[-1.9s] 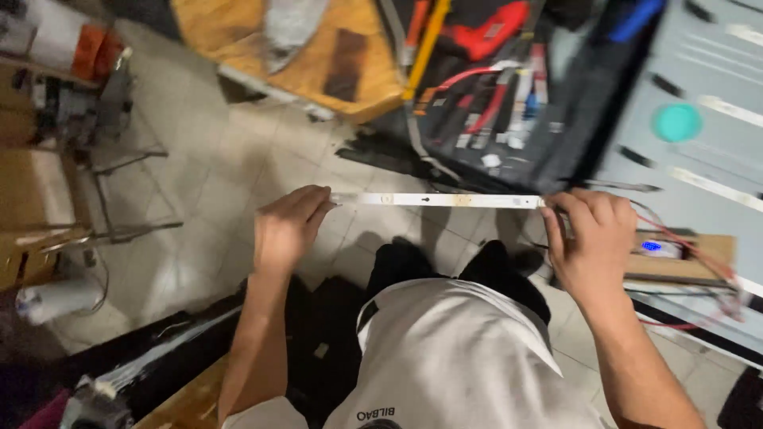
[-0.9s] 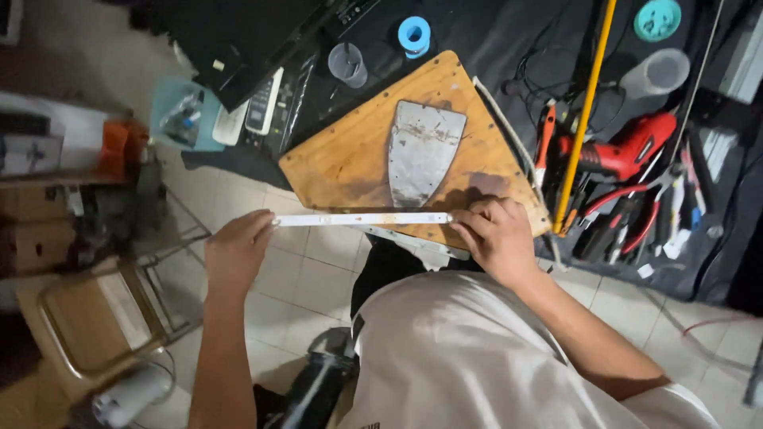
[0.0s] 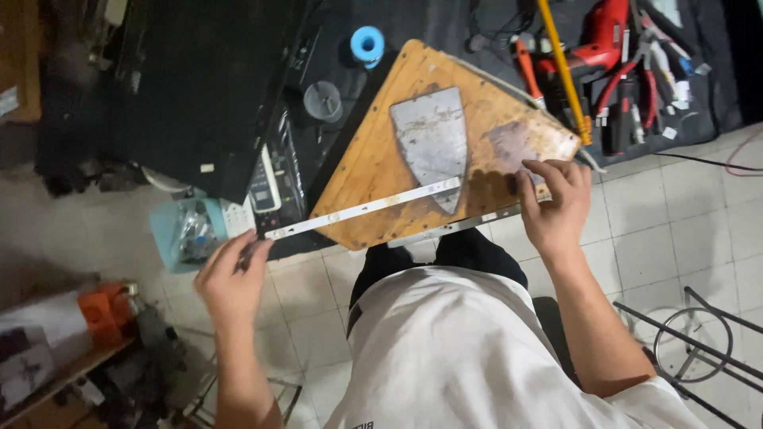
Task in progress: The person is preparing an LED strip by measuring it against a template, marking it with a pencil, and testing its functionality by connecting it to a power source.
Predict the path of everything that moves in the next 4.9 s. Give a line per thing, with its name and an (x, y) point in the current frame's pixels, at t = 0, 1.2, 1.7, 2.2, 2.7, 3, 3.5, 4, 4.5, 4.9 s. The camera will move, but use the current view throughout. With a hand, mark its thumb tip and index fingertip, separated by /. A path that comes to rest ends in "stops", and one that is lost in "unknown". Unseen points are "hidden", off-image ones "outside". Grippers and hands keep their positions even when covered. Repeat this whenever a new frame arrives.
metal tweezers: hidden hidden hidden hidden hidden hidden (531, 53) (513, 133) (491, 234) (496, 237)
thin flat metal pry tool: hidden hidden hidden hidden hidden hidden (529, 23) (502, 125) (470, 247) (469, 252)
left hand: (271, 241)/(254, 232) (513, 81)/(506, 84) (520, 85)/(514, 88) (530, 82)/(526, 81) (521, 69)/(516, 74) (532, 72)/(533, 82) (532, 29)/(525, 27) (562, 223)/(547, 154) (458, 265)/(455, 251) (461, 266)/(459, 251)
right hand: (521, 172)/(524, 164) (636, 198)/(632, 221) (664, 165)/(641, 190) (655, 158)/(630, 185) (658, 162)/(631, 188) (658, 161)/(630, 187) (669, 161)/(641, 185) (598, 206)/(584, 196) (521, 222)/(515, 210) (500, 244)/(495, 200)

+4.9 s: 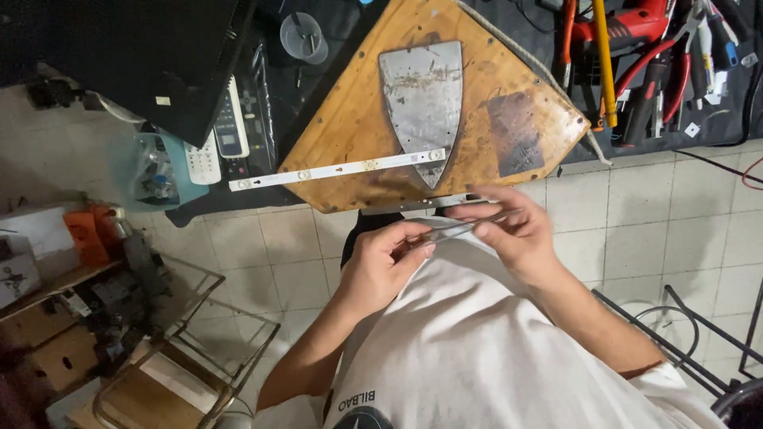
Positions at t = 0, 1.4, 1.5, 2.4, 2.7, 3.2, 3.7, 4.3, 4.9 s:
metal tweezers: (471, 223) (488, 157) stops
thin flat metal pry tool: (439, 235) (402, 185) (400, 200) (411, 161) (411, 158) (412, 158) (412, 156) (418, 159) (407, 159)
left hand: (427, 248)/(429, 232) (393, 201)/(405, 186) (392, 199)/(400, 182) (396, 174)/(404, 169) (395, 169)/(405, 168) (397, 170)/(405, 167) (396, 166)/(406, 165) (403, 175)/(411, 171) (392, 169)/(399, 164)
right hand: (474, 231)/(479, 181) (471, 158)/(481, 155) (470, 158)/(480, 155) (471, 156)/(478, 153) (471, 155)/(477, 152) (471, 155)/(477, 153) (470, 155)/(477, 152) (469, 156)/(476, 154) (473, 154)/(480, 148)

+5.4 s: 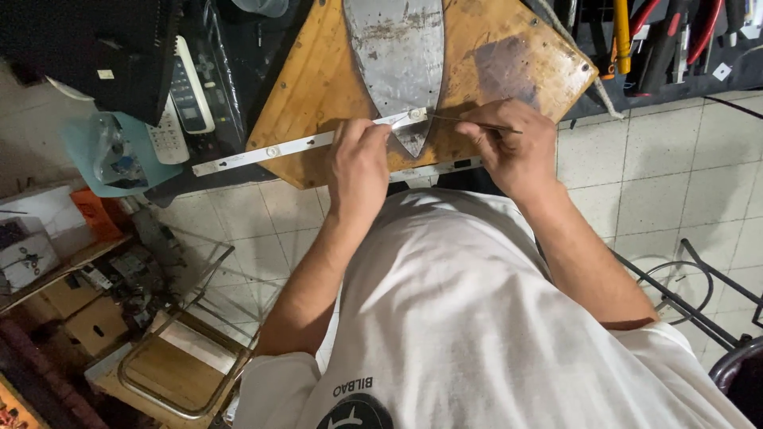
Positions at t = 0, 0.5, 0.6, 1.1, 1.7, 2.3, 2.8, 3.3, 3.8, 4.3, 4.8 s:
metal tweezers: (475, 123) (474, 123) (474, 122) (477, 128) (478, 132) (471, 126) (465, 121) (467, 122) (452, 193) (415, 194) (363, 186)
thin flat metal pry tool: (396, 122) (397, 122) (399, 120) (433, 102) (443, 98) (384, 134) (334, 166) (335, 145) (410, 203) (427, 196) (515, 135)
small clear LED lens: (417, 114) (417, 114) (417, 114) (437, 106) (460, 95) (485, 99) stops
left hand: (382, 134)/(389, 131) (386, 135)/(391, 131) (388, 134)/(392, 130) (417, 117)/(425, 110) (420, 116)/(431, 107) (328, 141)/(335, 132) (343, 161)/(332, 143) (351, 151)/(342, 137) (433, 217)/(426, 217) (425, 198)/(427, 197) (342, 140)/(330, 147)
right hand: (457, 118)/(464, 112) (457, 120)/(466, 116) (456, 119)/(466, 116) (456, 124)/(466, 120) (456, 127)/(465, 121) (453, 125)/(459, 117) (454, 123)/(456, 120) (451, 121)/(459, 117) (425, 203)/(433, 179) (430, 221)/(432, 203) (527, 122)/(521, 127)

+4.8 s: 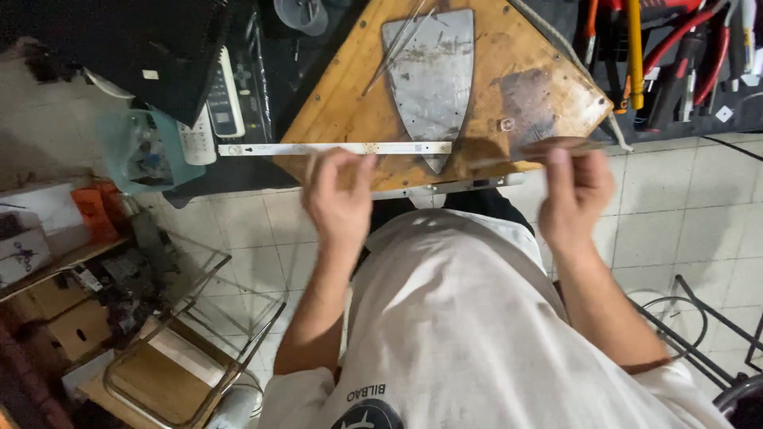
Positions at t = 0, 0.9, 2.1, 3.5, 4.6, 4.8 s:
metal tweezers: (392, 192) (304, 173) (403, 155) (413, 152) stops
thin flat metal pry tool: (536, 155) (520, 139) (485, 148) stops
left hand: (373, 149)/(360, 155) (296, 170)/(292, 171) (422, 151)/(415, 153) (427, 146)/(419, 152) (431, 144)/(426, 151) (431, 145)/(425, 152)
right hand: (549, 144)/(543, 148) (495, 140)/(503, 137) (474, 151)/(479, 148) stops

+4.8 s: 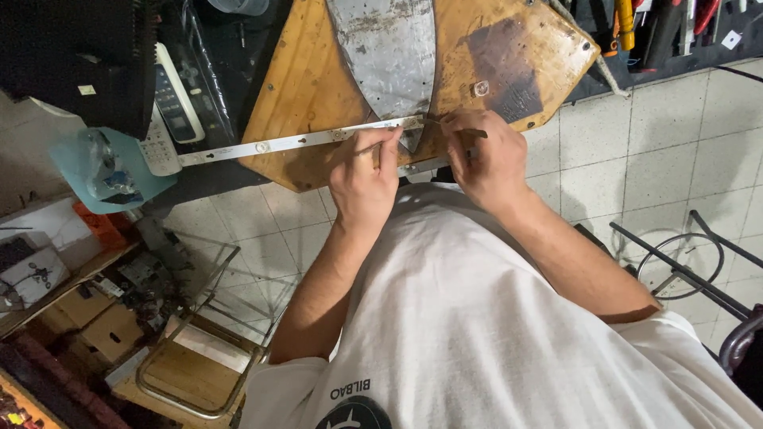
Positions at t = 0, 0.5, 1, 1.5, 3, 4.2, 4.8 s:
metal tweezers: (384, 141) (384, 141) (384, 141) (384, 142) (355, 164) (373, 177) (249, 160)
thin flat metal pry tool: (455, 126) (456, 127) (456, 127) (455, 126) (454, 126) (457, 119) (489, 129)
left hand: (398, 130)/(392, 139) (398, 129)/(393, 138) (399, 129)/(393, 139) (401, 129)/(393, 139) (383, 148)/(370, 155) (397, 157)/(384, 163) (252, 166)/(256, 154)
right hand: (443, 131)/(448, 127) (444, 133)/(450, 128) (444, 130)/(448, 127) (445, 133)/(451, 129) (445, 130)/(448, 129) (446, 123)/(449, 120) (464, 124)/(467, 121)

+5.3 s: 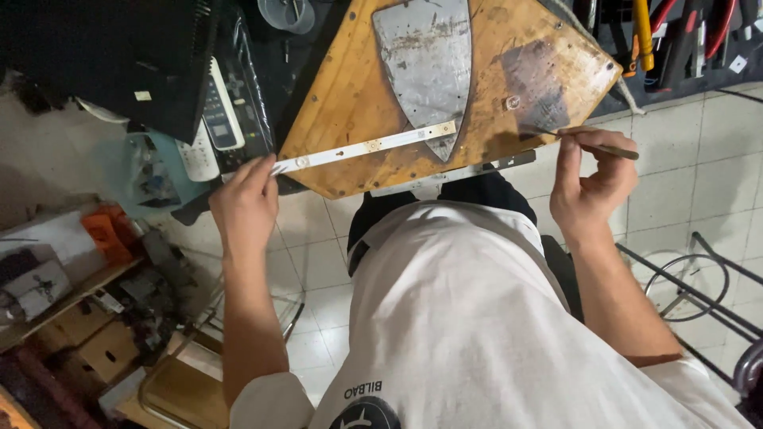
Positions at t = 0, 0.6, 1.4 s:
white LED strip: (340, 153) (311, 97) (306, 84)
metal tweezers: (277, 170) (285, 190) (305, 179)
thin flat metal pry tool: (582, 142) (527, 197) hidden
left hand: (272, 174)/(273, 157) (296, 190)/(277, 177) (313, 186)/(298, 175)
right hand: (572, 137)/(581, 141) (523, 197)/(534, 197) (619, 97)/(614, 77)

